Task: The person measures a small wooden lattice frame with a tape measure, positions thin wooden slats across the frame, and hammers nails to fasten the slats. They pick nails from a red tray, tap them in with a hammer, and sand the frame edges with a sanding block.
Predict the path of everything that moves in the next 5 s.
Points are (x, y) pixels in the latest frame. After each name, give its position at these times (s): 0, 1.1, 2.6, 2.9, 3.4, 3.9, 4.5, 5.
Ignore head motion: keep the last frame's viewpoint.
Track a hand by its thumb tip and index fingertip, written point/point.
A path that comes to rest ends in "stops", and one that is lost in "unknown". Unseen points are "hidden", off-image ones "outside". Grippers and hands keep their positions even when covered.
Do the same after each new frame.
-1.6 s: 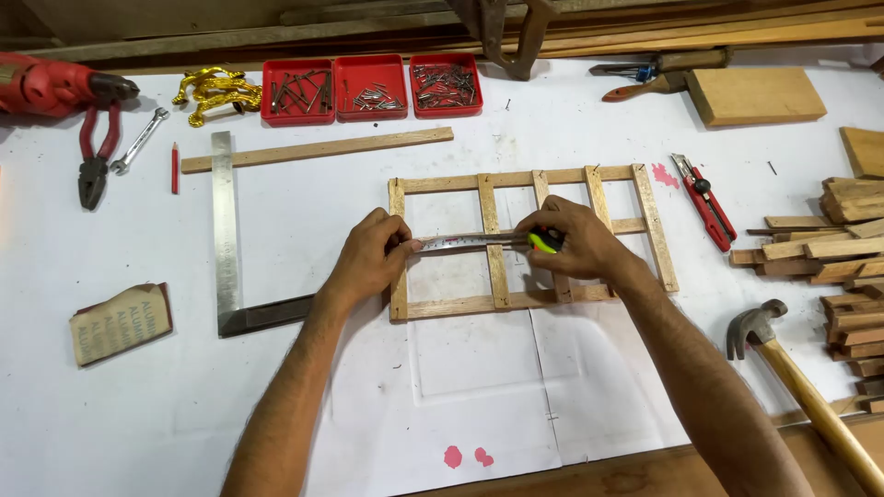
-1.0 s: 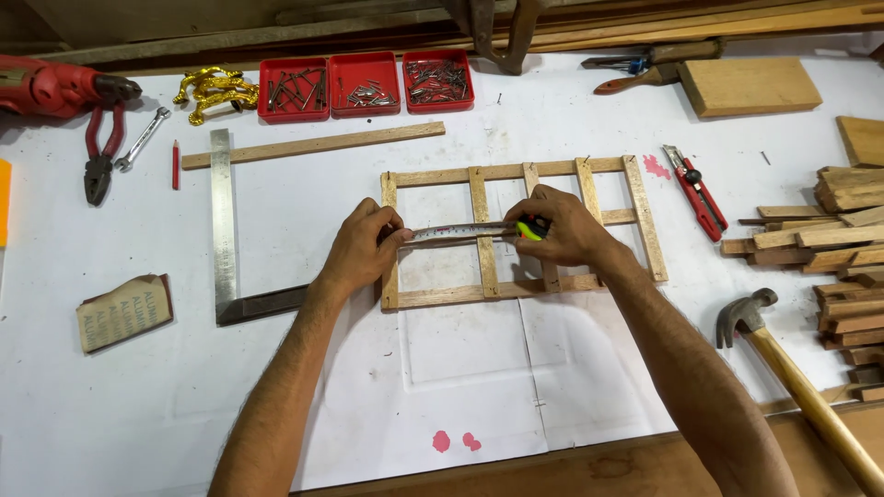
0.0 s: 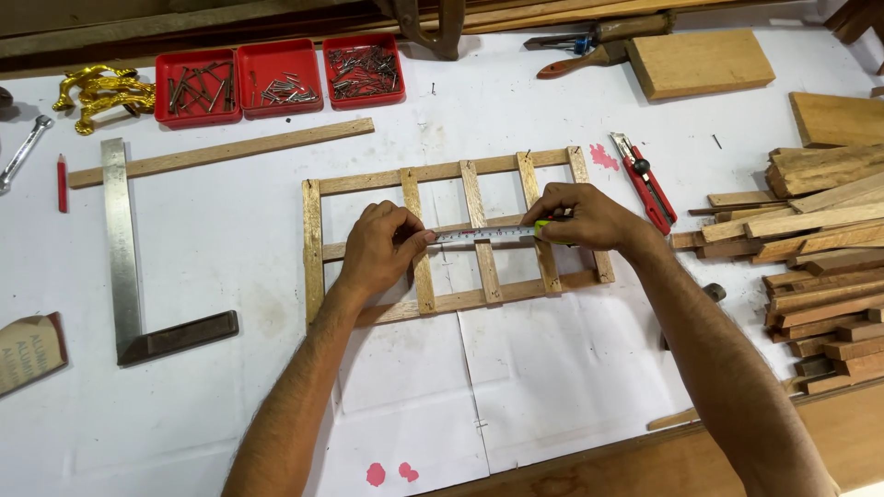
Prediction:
black and green tape measure: (550, 228) (490, 218) (88, 259) (66, 265) (61, 280) stops
wooden lattice frame: (459, 236) (459, 236) (459, 236) (459, 236) (459, 236) (459, 236) (442, 234) (391, 240)
left hand: (435, 239)/(418, 236) (344, 283)/(324, 274) outside outside (29, 262)/(11, 247) (298, 240)/(287, 235) (306, 256)/(276, 254) (256, 266)/(232, 274)
right hand: (542, 236)/(526, 225) (465, 267)/(462, 208) (21, 313)/outside (12, 308)/outside (84, 275)/(72, 241) (403, 241)/(406, 218) (452, 262)/(468, 229) (407, 265)/(423, 232)

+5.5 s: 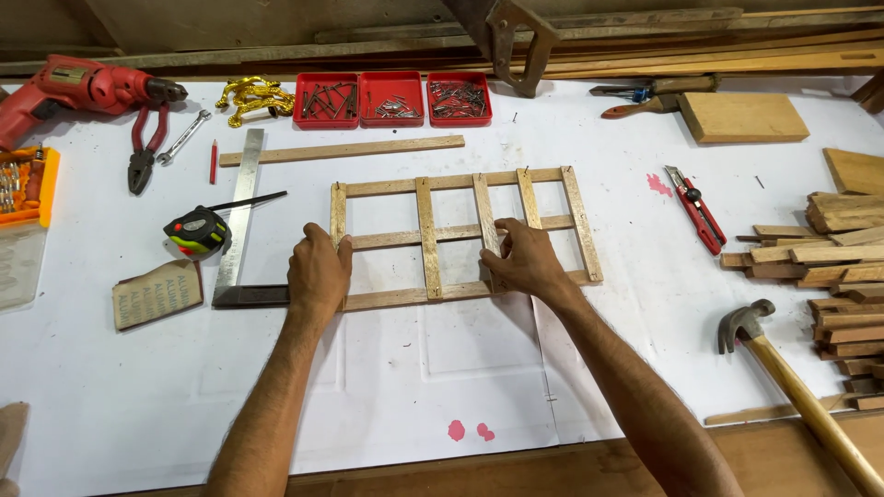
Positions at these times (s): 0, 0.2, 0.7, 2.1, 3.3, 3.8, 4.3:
wooden lattice frame: (461, 233) (460, 237) (460, 240) (474, 252) (474, 252) (474, 252) (463, 240)
claw hammer with wooden handle: (793, 387) (793, 387) (793, 387) (793, 387) (753, 338) (622, 253) (559, 224)
left hand: (347, 240)/(324, 244) (355, 247)/(330, 235) (462, 239)/(462, 211) (633, 270)/(648, 237) (775, 299)/(747, 277) (530, 223)/(519, 202) (494, 249)/(480, 224)
right hand: (483, 254)/(499, 227) (476, 256)/(490, 229) (470, 256)/(485, 232) (667, 301)/(674, 281) (745, 323)/(768, 328) (612, 224)/(618, 240) (539, 190)/(543, 215)

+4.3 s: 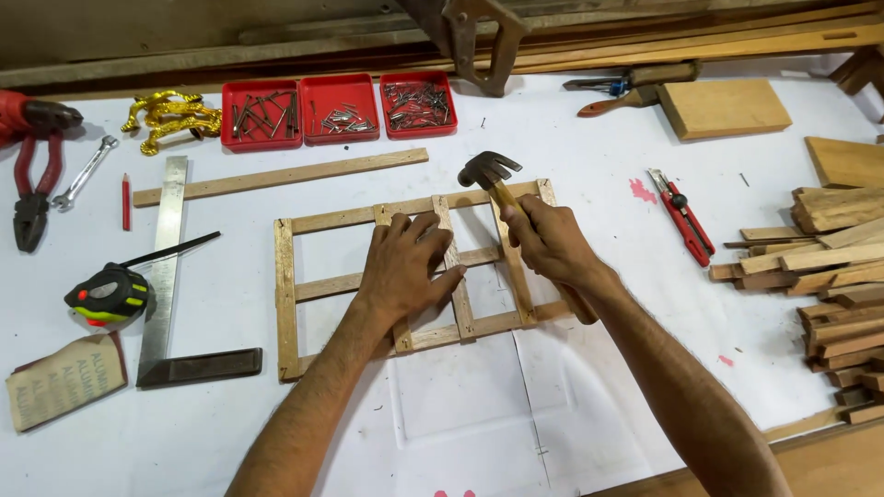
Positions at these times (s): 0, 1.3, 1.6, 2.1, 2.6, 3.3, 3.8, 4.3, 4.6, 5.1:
wooden lattice frame: (425, 268) (424, 268) (427, 272) (415, 278) (414, 275) (420, 275) (450, 285) stops
claw hammer with wooden handle: (532, 235) (503, 239) (515, 242) (560, 291) (542, 326) (540, 326) (661, 334) (730, 392) (720, 392) (725, 360)
left hand: (461, 274)/(445, 243) (457, 273)/(438, 239) (458, 275)/(439, 243) (455, 340)/(455, 289) (461, 343)/(454, 294) (461, 339)/(456, 289) (600, 353)/(591, 281) (709, 387)/(715, 340) (705, 391)/(708, 345) (637, 358)/(642, 317)
right hand: (507, 208)/(513, 233) (471, 211)/(479, 233) (484, 217)/(487, 239) (533, 292)/(536, 299) (515, 347)/(522, 341) (515, 346)/(529, 340) (672, 362)/(678, 347) (745, 395)/(766, 391) (742, 401)/(764, 395) (717, 342)/(731, 327)

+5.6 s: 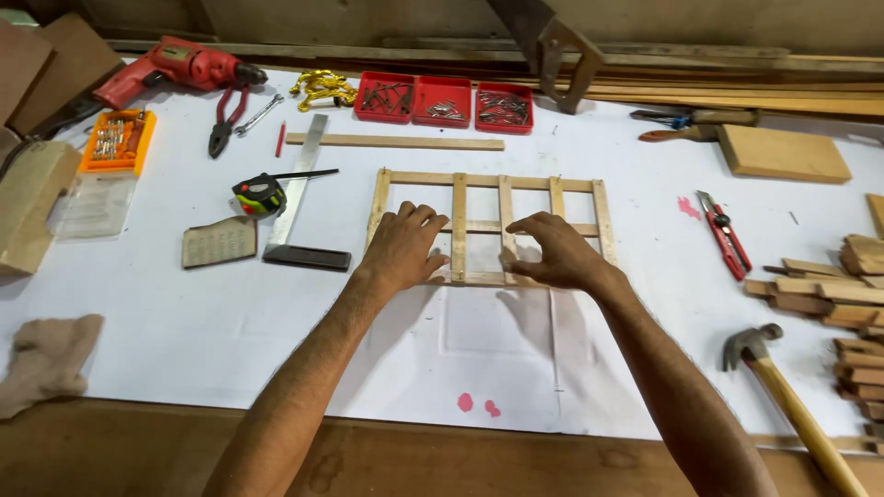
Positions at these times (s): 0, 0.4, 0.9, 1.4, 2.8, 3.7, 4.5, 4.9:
wooden lattice frame: (488, 228) (478, 228) (448, 230) (433, 232) stops
thin wooden slat: (394, 141) (394, 141) (394, 141) (394, 141) (471, 135) (468, 208) (464, 226) (554, 219)
steel try square with dark handle: (290, 202) (282, 206) (287, 199) (274, 193) stops
left hand: (445, 263)/(441, 222) (393, 235)/(391, 222) (364, 237)/(360, 226) (353, 244)/(348, 223) (423, 128)/(417, 110) (415, 212)/(416, 195) (408, 222)/(407, 207) (499, 218)/(499, 202)
right hand: (508, 265)/(511, 230) (485, 244)/(492, 215) (458, 245)/(465, 220) (441, 242)/(452, 221) (542, 130)/(542, 126) (522, 230)/(520, 211) (487, 228)/(481, 216) (551, 219)/(546, 208)

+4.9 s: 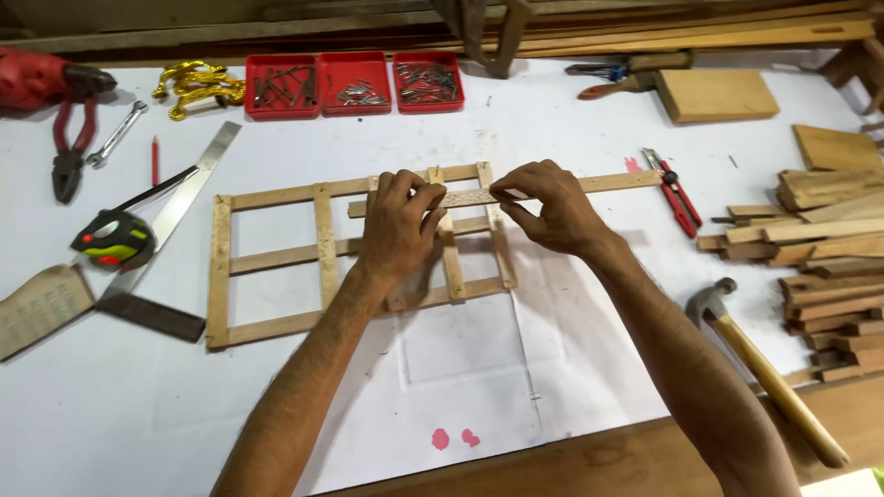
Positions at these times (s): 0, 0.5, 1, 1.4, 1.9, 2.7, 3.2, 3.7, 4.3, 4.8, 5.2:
wooden lattice frame: (362, 247) (362, 247) (369, 241) (367, 244) (374, 246) (373, 247) (380, 249) (382, 251) (386, 247) (392, 245) (376, 242)
thin wooden slat: (506, 195) (668, 194) (625, 183) (632, 182) (577, 196) (521, 199) (498, 203) (499, 207) (471, 207) (457, 210) (440, 216)
left hand: (444, 212)/(441, 194) (510, 212)/(510, 186) (431, 216)/(426, 191) (454, 211)/(430, 209) (463, 213)/(440, 210) (293, 245)/(248, 211) (259, 246)/(242, 225) (255, 245)/(235, 222) (255, 242)/(233, 223) (259, 241)/(235, 233) (307, 221)/(283, 198)
right hand: (502, 204)/(496, 192) (636, 199)/(628, 190) (604, 194)/(595, 184) (604, 194)/(596, 185) (563, 206)/(557, 194) (432, 220)/(426, 207) (408, 223)/(406, 214) (390, 227)/(388, 212) (353, 232)/(353, 218) (361, 230)/(359, 217) (405, 210)/(406, 190)

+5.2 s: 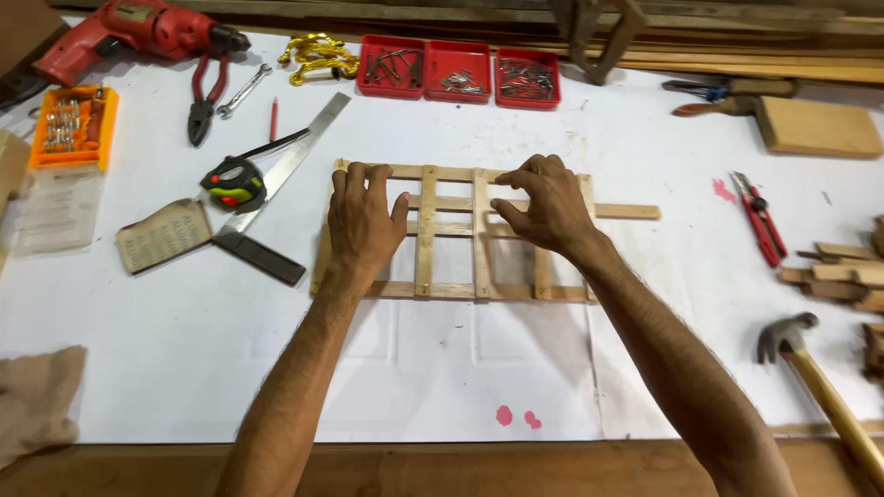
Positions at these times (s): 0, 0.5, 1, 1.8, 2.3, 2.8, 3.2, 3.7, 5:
wooden lattice frame: (460, 231) (467, 240) (467, 240) (457, 250) (449, 237) (452, 239) (452, 238) (446, 239) (453, 239)
claw hammer with wooden handle: (829, 400) (829, 400) outside (767, 329) (739, 299) (700, 289) (688, 288) (680, 290) (631, 267)
thin wooden slat: (525, 207) (525, 207) (525, 207) (525, 207) (525, 207) (482, 211) (469, 209) (462, 214) (448, 208)
left hand: (405, 199)/(388, 173) (693, 269)/(694, 250) (781, 394)/(788, 382) (617, 286)/(619, 239) (607, 280)/(597, 239) (609, 279)/(601, 236) (611, 278)/(601, 236) (588, 273)/(585, 225) (334, 220)/(312, 202)
right hand: (497, 204)/(501, 185) (764, 299)/(774, 286) (813, 417)/(827, 400) (743, 281)/(745, 255) (720, 263)/(707, 241) (678, 252)/(673, 230) (670, 251)/(662, 228) (652, 249)/(660, 233) (381, 211)/(365, 192)

